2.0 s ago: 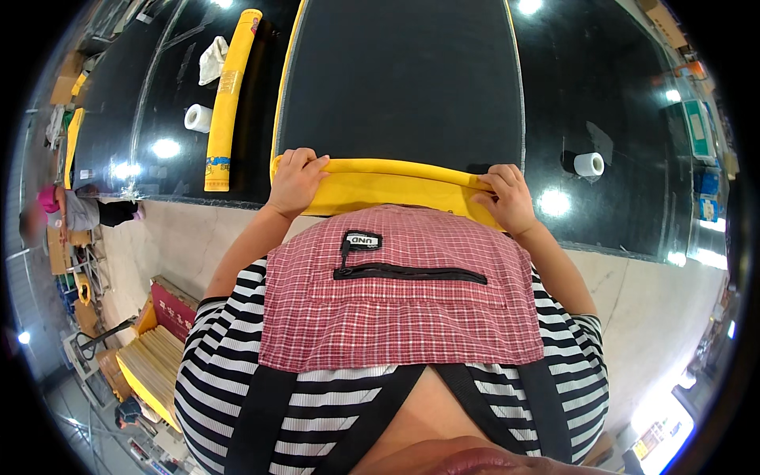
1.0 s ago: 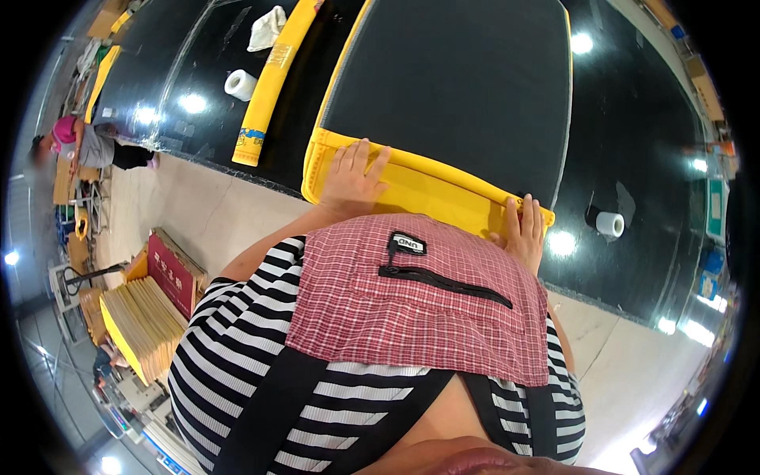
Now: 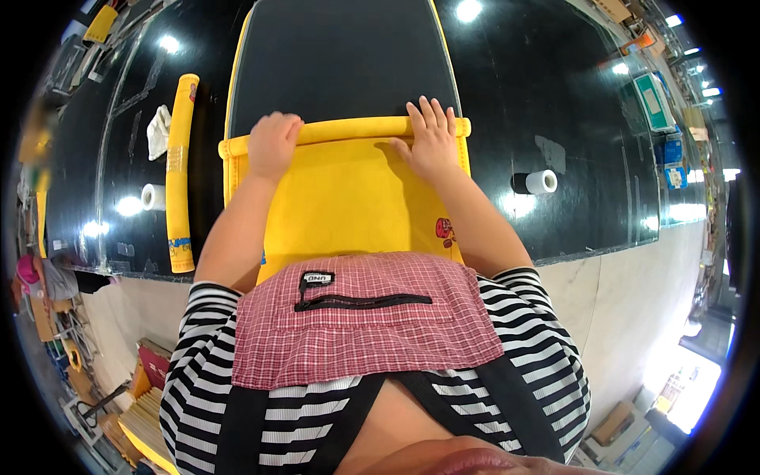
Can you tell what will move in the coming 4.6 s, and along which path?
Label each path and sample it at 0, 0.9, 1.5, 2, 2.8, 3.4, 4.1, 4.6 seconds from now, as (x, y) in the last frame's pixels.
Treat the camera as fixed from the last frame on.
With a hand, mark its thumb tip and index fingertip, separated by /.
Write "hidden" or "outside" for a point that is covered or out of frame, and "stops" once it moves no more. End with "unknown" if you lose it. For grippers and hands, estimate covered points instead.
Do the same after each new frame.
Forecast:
yellow mat with dark gray backing: (347, 109) (332, 97) (334, 156) (335, 106) (340, 175) (346, 175) (345, 145) (351, 122)
left hand: (298, 132)/(296, 112) (314, 137)/(309, 115) (346, 211)/(338, 169) (345, 124)/(335, 113) (333, 216)/(320, 190) (262, 202)/(236, 193) (344, 151)/(327, 120) (336, 144)/(324, 111)
right hand: (394, 138)/(412, 101) (407, 121)/(404, 105) (417, 170)/(412, 148) (392, 136)/(391, 100) (446, 196)/(446, 173) (477, 189)/(482, 167) (436, 138)/(439, 117) (387, 138)/(389, 105)

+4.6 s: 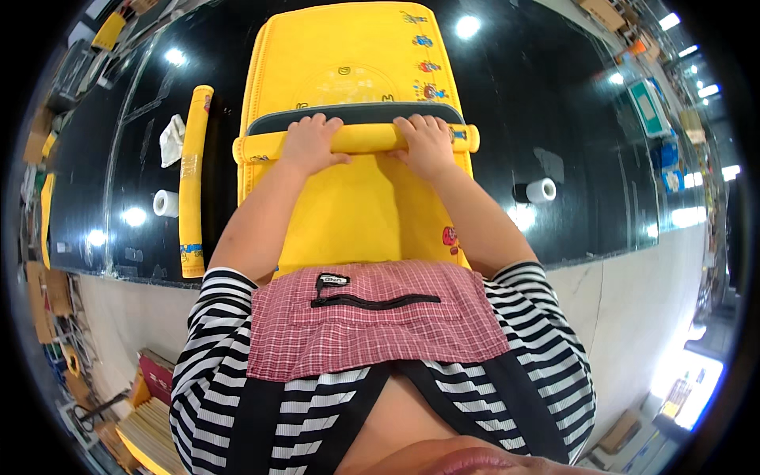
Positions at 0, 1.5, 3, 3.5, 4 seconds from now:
yellow mat with dark gray backing: (362, 137) (363, 221) (360, 227) (359, 211) (353, 194)
roll of clear plastic wrap: hidden (421, 208) (374, 259) (367, 224) (367, 206)
left hand: (348, 158)/(337, 125) (358, 243)/(343, 206) (366, 188)/(363, 184) (339, 231)/(337, 207) (341, 217)/(339, 184)
right hand: (395, 152)/(398, 120) (417, 200)/(414, 187) (369, 236)/(387, 173) (374, 212)/(371, 157) (376, 198)/(360, 152)

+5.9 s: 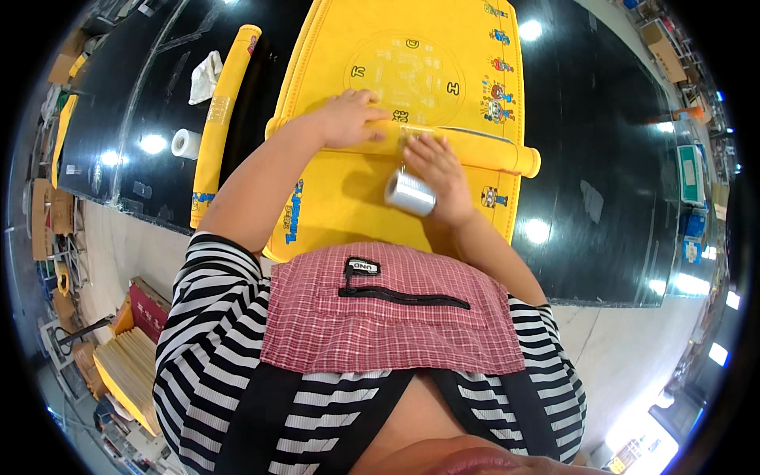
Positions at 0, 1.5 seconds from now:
yellow mat with dark gray backing: (401, 138) (235, 119)
roll of clear plastic wrap: (410, 194) (559, 197)
left hand: (376, 134)/(387, 107) (254, 145)/(235, 120)
right hand: (412, 184)/(406, 151) (568, 193)/(569, 198)

